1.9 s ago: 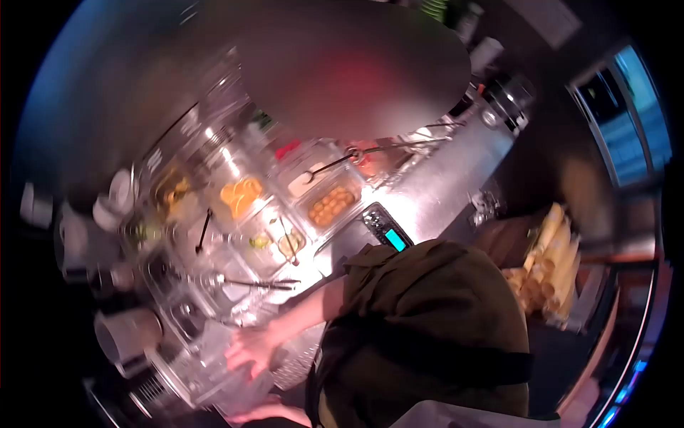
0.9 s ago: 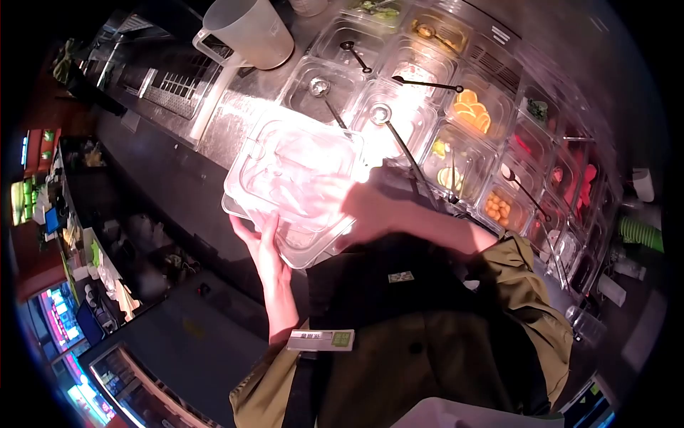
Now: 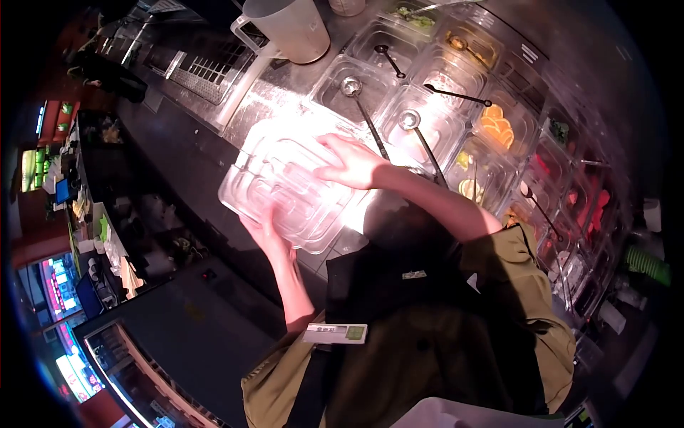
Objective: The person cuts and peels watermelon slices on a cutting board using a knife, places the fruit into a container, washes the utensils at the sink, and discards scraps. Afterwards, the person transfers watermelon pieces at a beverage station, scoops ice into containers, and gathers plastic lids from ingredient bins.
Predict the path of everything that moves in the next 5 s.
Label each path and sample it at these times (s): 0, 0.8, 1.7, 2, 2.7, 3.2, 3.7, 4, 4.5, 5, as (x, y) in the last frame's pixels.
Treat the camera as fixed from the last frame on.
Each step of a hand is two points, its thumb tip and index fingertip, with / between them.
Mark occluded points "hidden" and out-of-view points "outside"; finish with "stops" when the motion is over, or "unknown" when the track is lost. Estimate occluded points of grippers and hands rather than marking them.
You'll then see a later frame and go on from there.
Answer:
stack of clear plastic lids: (289, 184) (318, 183) (308, 187) (315, 171) (320, 169) stops
loose bunch of clear plastic lids: hidden hidden hidden hidden (629, 163) (630, 166) (626, 165) (632, 174) (623, 143) (580, 102)
left hand: (270, 202)/(245, 192) (271, 185)/(243, 191) (246, 195)/(259, 176) (266, 189)/(278, 173) (600, 146)/(597, 148) (606, 140)/(600, 155) (600, 143)/(596, 150) (611, 162)/(608, 161) (592, 124)/(584, 109) (547, 101)/(532, 85)
right hand: (319, 174)/(323, 132) (329, 151)/(339, 122) (332, 179)/(337, 154) (337, 150)/(348, 119) (625, 176)/(619, 178) (634, 185)/(627, 177) (625, 199)/(623, 193) (624, 217)/(623, 210) (610, 183)/(610, 170) (596, 149)/(596, 137)

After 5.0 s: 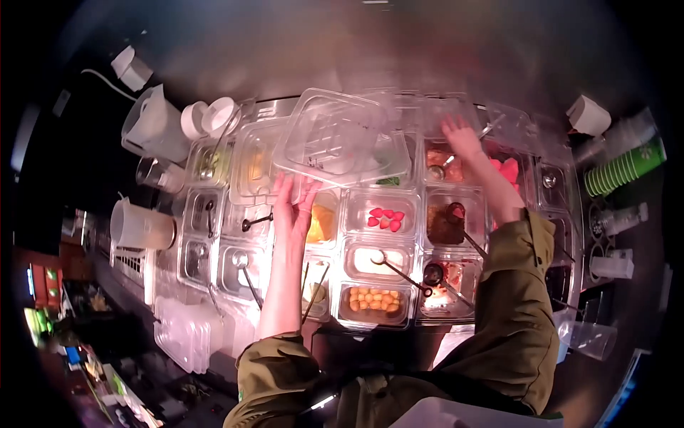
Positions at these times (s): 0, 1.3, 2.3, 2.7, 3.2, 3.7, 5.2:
loose bunch of clear plastic lids: (321, 144) (279, 176) (246, 186) (243, 198) (244, 190) (251, 196) (235, 220)
clear plastic lid: (440, 116) (369, 114) (356, 118) (278, 130) (274, 185) (277, 193) (275, 214)
clear plastic lid: hidden hidden hidden hidden (291, 118) (298, 113) (261, 147)
left hand: (290, 181)/(282, 171) (256, 217)/(259, 206) (237, 222)/(240, 212) (247, 224)/(251, 216) (235, 224)/(241, 216) (241, 233)/(242, 224) (235, 240)/(241, 232)
right hand: (451, 135)/(443, 121) (385, 89)/(394, 100) (390, 105)/(389, 105) (309, 114)/(309, 113) (273, 114)/(294, 112) (313, 128)/(310, 103) (300, 152)/(271, 144)

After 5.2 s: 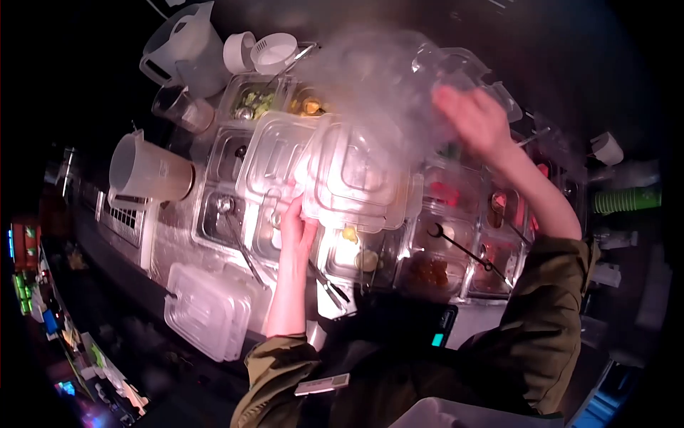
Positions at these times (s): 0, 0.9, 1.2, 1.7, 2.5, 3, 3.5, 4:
loose bunch of clear plastic lids: (331, 171) (426, 315) (422, 315) (452, 310) (505, 308) (505, 288) (505, 286) (523, 284)
clear plastic lid: (411, 96) (429, 369) (404, 358) hidden hidden hidden hidden hidden
clear plastic lid: hidden (517, 236) (438, 164) (472, 361) (518, 344) (524, 315) (524, 317) (542, 314)
small clear plastic lid: hidden hidden hidden hidden (610, 196) (574, 156) (578, 154) (568, 146)
left hand: (304, 195)/(311, 186) (388, 315)/(395, 303) (383, 315)/(389, 305) (428, 296)/(434, 283) (490, 319)/(494, 305) (499, 294)/(494, 295) (500, 290)/(495, 295) (517, 294)/(512, 293)
right hand: (452, 116)/(441, 99) (465, 385)/(453, 364) (443, 163)/(449, 159) (508, 354)/(498, 350) (587, 233)/(581, 225) (577, 166)/(576, 170) (585, 161)/(584, 165) (571, 150)/(567, 152)

